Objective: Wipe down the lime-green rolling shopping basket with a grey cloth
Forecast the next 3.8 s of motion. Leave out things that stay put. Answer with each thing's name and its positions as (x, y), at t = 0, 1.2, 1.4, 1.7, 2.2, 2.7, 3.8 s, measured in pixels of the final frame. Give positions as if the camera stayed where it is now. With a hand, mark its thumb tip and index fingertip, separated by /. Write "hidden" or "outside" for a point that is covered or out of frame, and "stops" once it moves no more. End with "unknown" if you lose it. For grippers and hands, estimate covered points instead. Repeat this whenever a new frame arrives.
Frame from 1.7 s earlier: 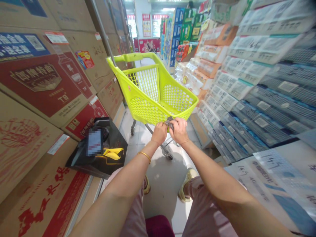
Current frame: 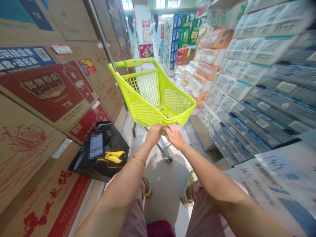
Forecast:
lime-green rolling shopping basket: (153, 95) (156, 93) (156, 94) (158, 94) (161, 93) (161, 91) (155, 93)
grey cloth: (164, 129) (175, 112) (179, 111) (179, 115) (171, 117) (175, 114) (178, 112)
left hand: (159, 129)/(163, 130) (172, 116)/(172, 117) (172, 116)/(172, 118) (170, 116)/(171, 118) (164, 118)/(164, 122) stops
right hand: (165, 132)/(163, 129) (174, 113)/(174, 112) (178, 112)/(177, 111) (176, 114)/(178, 115) (169, 116)/(170, 118) (175, 116)/(174, 114) (178, 114)/(176, 111)

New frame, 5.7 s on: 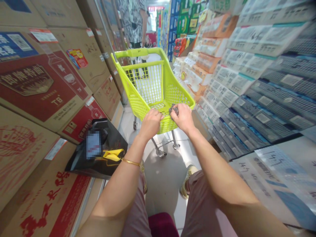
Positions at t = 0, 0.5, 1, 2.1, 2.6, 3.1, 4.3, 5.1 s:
grey cloth: (174, 110) (165, 112) (162, 114) (175, 110) (161, 114) (175, 110) (172, 112) (175, 111)
left hand: (162, 117)/(162, 120) (153, 117)/(154, 120) (156, 117)/(156, 120) (157, 116)/(158, 120) (158, 116)/(159, 119) (159, 116)/(159, 120) (156, 117)/(156, 120) (155, 116)/(155, 120)
right hand: (173, 111)/(172, 110) (163, 113)/(163, 111) (162, 115)/(160, 111) (173, 112)/(171, 109) (161, 116)/(158, 112) (174, 112)/(172, 108) (171, 114)/(169, 109) (175, 113)/(172, 109)

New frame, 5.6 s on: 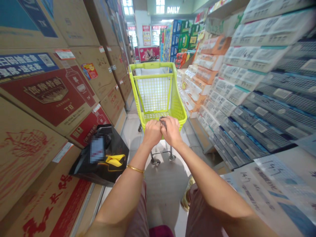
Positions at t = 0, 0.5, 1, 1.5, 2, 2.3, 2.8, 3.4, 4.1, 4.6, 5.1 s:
grey cloth: (163, 122) (176, 118) (162, 121) (174, 119) (170, 119) (179, 118) (162, 122) (175, 119) (179, 118) (163, 122) (173, 119)
right hand: (162, 126)/(160, 121) (176, 120)/(173, 116) (163, 124)/(160, 119) (173, 122)/(170, 117) (171, 123)/(168, 118) (179, 120)/(177, 115) (162, 124)/(159, 120) (174, 121)/(172, 117) (178, 121)/(175, 116) (164, 125)/(161, 120) (172, 122)/(170, 116)

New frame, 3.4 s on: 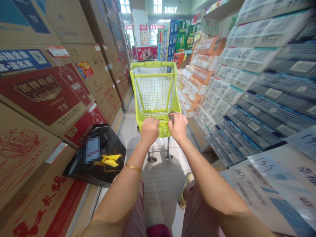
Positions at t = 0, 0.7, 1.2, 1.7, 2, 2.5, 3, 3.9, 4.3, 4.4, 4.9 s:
grey cloth: (171, 118) (175, 117) (160, 121) (170, 118) (160, 119) (172, 118) (164, 120) (166, 119) (165, 128) (165, 128) (162, 126)
left hand: (159, 122)/(159, 125) (161, 123)/(162, 126) (158, 122)/(159, 125) (159, 122)/(160, 125) (158, 122)/(159, 124) (158, 122)/(160, 125) (160, 124)/(161, 122) (161, 130)/(163, 131) (160, 131)/(161, 132) (160, 130)/(160, 131) (157, 130)/(159, 129)
right hand: (171, 120)/(168, 116) (174, 120)/(172, 115) (161, 124)/(158, 119) (169, 121)/(166, 115) (160, 124)/(157, 118) (171, 121)/(168, 116) (164, 122)/(161, 117) (165, 124)/(164, 120) (164, 131)/(162, 128) (164, 132)/(162, 130) (163, 129)/(161, 127)

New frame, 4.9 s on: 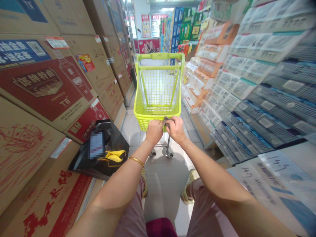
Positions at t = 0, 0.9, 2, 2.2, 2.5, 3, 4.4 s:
right hand: (167, 124)/(165, 122) (168, 128)/(166, 126) (172, 123)/(170, 122) (171, 120)/(170, 118) (169, 126)/(168, 125) (170, 123)/(169, 122) (170, 128)/(168, 126)

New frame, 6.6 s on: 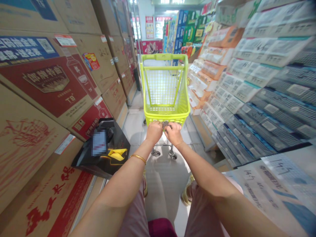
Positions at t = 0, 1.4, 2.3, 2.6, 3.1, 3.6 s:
grey cloth: (165, 125) (166, 121) (166, 122) (168, 119) (163, 128) (159, 118)
right hand: (165, 130)/(164, 129) (167, 123)/(165, 122) (167, 124)/(165, 123) (168, 125)/(166, 123) (164, 132)/(162, 131) (160, 124)/(158, 120)

